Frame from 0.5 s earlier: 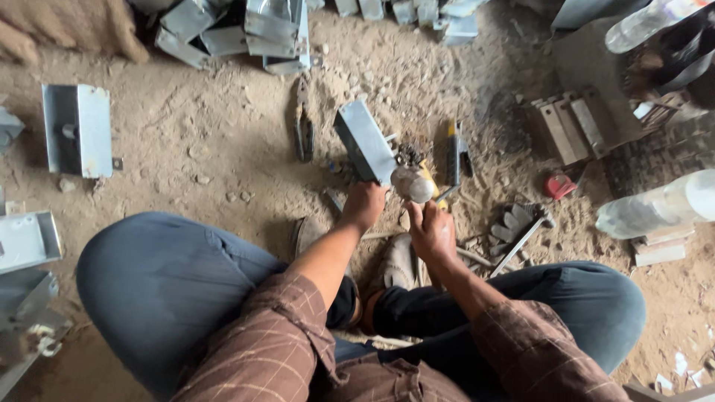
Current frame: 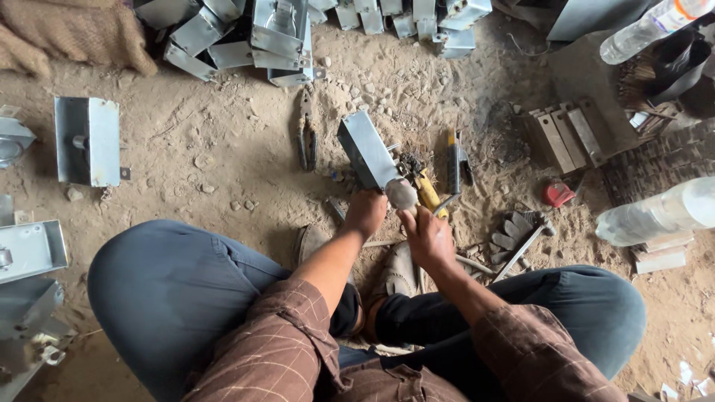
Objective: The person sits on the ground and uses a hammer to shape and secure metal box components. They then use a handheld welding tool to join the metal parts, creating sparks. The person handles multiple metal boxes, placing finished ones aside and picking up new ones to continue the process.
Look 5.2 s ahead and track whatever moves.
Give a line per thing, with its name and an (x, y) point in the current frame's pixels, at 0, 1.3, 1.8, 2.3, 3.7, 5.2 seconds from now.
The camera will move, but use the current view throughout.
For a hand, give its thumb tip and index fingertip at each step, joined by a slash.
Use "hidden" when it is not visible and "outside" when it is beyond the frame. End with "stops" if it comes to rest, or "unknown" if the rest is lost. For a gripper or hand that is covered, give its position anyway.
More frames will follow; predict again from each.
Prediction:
gray metal box: (368, 152) (361, 152) (362, 191) (370, 187) (373, 190) (392, 164)
wooden-handled hammer: (403, 197) (459, 180) (452, 177) (426, 186) (426, 177) (459, 174)
left hand: (384, 195)/(385, 202) (350, 143)/(348, 144) (370, 191)/(359, 180) (376, 187)/(361, 170) (381, 187)/(362, 168) (386, 190)/(390, 184)
right hand: (404, 212)/(416, 225) (454, 192)/(446, 213) (451, 187)/(441, 212) (422, 199)/(420, 217) (424, 186)/(424, 209) (459, 188)/(448, 206)

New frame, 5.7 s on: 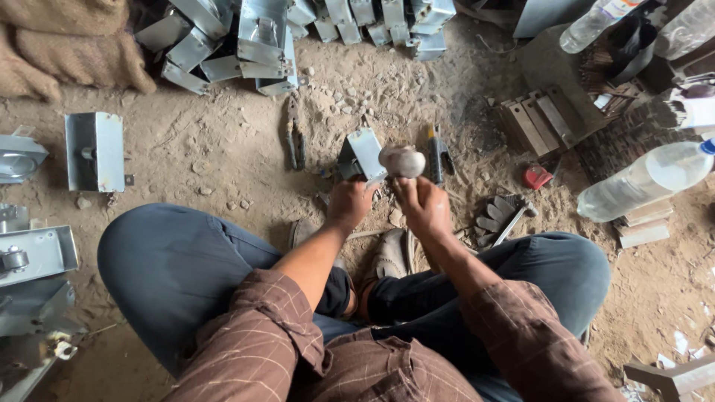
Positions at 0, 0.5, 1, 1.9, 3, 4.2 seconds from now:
wooden-handled hammer: (403, 165) (404, 170) (390, 177) (392, 177) (410, 171) (422, 149)
left hand: (376, 180)/(372, 182) (380, 182)/(375, 183) (376, 183)/(377, 178) (385, 190)/(370, 180) (366, 131)/(355, 142) (375, 133)/(361, 139)
right hand: (404, 177)/(407, 196) (404, 184)/(408, 195) (395, 188)/(406, 195) (395, 190)/(404, 204) (415, 186)/(413, 200) (423, 157)/(413, 184)

